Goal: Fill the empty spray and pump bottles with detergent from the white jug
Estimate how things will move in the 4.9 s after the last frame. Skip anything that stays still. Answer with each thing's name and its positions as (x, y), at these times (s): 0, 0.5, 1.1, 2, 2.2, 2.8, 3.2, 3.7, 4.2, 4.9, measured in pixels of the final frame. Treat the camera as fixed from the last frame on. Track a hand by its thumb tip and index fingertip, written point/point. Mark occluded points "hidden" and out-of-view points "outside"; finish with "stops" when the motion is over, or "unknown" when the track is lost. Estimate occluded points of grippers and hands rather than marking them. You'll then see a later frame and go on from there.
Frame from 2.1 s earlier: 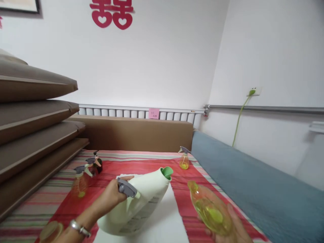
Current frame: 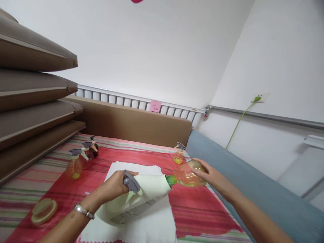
white detergent jug: (137, 199) (138, 199) (135, 198) (135, 199) (130, 194) (139, 158) stops
smooth yellow spray bottle: (190, 174) (179, 169) (180, 166) (180, 168) (187, 171) (185, 180) (179, 182) (153, 196) (143, 204) (146, 201)
grey and pale green spray head with tube: (132, 183) (132, 184) (127, 184) (126, 187) (120, 185) (123, 155) (127, 160) (112, 160) (102, 163) (131, 176)
left hand: (128, 189)/(139, 175) (128, 190)/(139, 177) (122, 191)/(134, 176) (120, 193)/(135, 178) (115, 191)/(129, 174) (128, 158)/(126, 144) (130, 162)/(130, 152) (118, 160)/(117, 154) (109, 159)/(112, 155) (135, 172)/(136, 170)
right hand: (192, 167)/(191, 159) (175, 180)/(167, 159) (181, 168)/(177, 150) (180, 169)/(178, 151) (196, 164)/(192, 157) (195, 177)/(187, 171) (187, 179)/(179, 174) (163, 190)/(157, 186) (154, 196)/(146, 195) (157, 192)/(150, 191)

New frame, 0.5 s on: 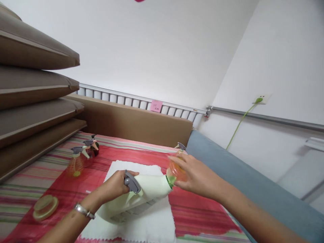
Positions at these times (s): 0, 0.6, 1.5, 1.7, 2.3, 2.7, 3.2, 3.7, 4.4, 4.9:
white detergent jug: (138, 198) (135, 197) (135, 197) (130, 192) (139, 158) stops
smooth yellow spray bottle: (180, 169) (181, 166) (180, 167) (187, 171) (185, 180) (179, 181) (152, 195) (143, 203) (146, 200) (145, 198)
grey and pale green spray head with tube: (133, 182) (127, 183) (127, 185) (120, 183) (124, 154) (128, 159) (113, 159) (103, 161) (131, 175) (133, 175)
left hand: (128, 189)/(140, 176) (122, 189)/(135, 174) (121, 191)/(136, 176) (116, 189)/(129, 173) (129, 157)/(127, 143) (130, 161)/(131, 152) (119, 159)/(117, 152) (110, 157)/(113, 154) (136, 171)/(137, 169) (139, 173)/(138, 169)
right hand: (176, 179)/(168, 159) (181, 168)/(178, 150) (181, 168)/(178, 151) (196, 164)/(192, 157) (195, 178)/(187, 171) (187, 179)/(179, 173) (163, 189)/(156, 185) (154, 195)/(145, 194) (157, 191)/(150, 190) (157, 192)/(152, 191)

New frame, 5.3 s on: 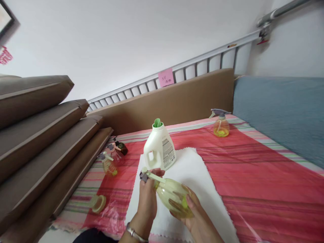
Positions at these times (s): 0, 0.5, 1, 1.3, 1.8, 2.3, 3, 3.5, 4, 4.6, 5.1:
smooth yellow spray bottle: (174, 197) (175, 198) (172, 205) (168, 206) (168, 203) (169, 202) (172, 209) (170, 206) (169, 207) (171, 207) (172, 211)
grey and pale green spray head with tube: (148, 175) (149, 176) (148, 173) (145, 171) (144, 169) (144, 169) (149, 174) (148, 171) (146, 172) (148, 173) (149, 173)
left hand: (154, 172)/(158, 170) (158, 174)/(162, 176) (156, 174)/(158, 180) (152, 172)/(155, 179) (153, 172)/(155, 178) (154, 173)/(157, 178) (157, 176)/(159, 182) (156, 174)/(158, 180) (155, 174)/(157, 182) (158, 176)/(161, 182) (158, 176)/(160, 184)
right hand: (186, 189)/(182, 185) (186, 190)/(182, 187) (180, 206)/(169, 197) (182, 199)/(165, 211) (181, 203)/(169, 201) (181, 201)/(172, 197) (182, 196)/(163, 210) (183, 199)/(164, 208) (182, 200)/(165, 208) (183, 202)/(170, 199) (182, 201)/(164, 208)

